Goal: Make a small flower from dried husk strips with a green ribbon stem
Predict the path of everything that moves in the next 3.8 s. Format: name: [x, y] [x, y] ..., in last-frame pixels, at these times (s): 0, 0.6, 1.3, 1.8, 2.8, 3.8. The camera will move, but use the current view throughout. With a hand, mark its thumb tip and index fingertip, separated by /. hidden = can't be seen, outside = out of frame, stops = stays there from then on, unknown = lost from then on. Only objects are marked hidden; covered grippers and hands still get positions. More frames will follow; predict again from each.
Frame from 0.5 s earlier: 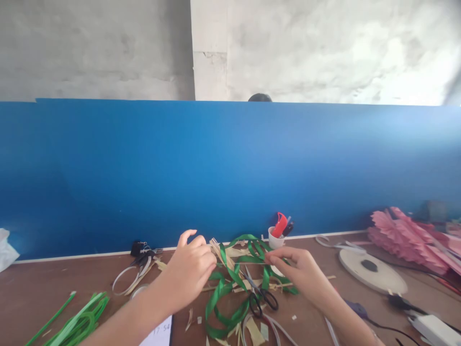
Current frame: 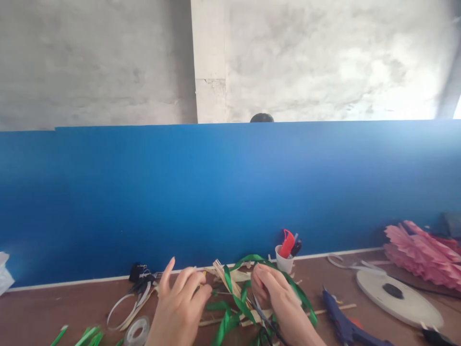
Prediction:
thin wire: [230, 291] [223, 293] [219, 299] [220, 299] [221, 301] [227, 311]
left hand: [198, 287]/[210, 294] [198, 288]/[208, 298] [209, 293]/[215, 306] [211, 293]/[215, 304] [210, 297]/[215, 315] [214, 305]/[223, 315]
right hand: [253, 265]/[264, 291] [247, 267]/[254, 294] [228, 298]/[225, 305] [234, 299]/[227, 304] [232, 302]/[229, 317] [230, 317]/[233, 308]

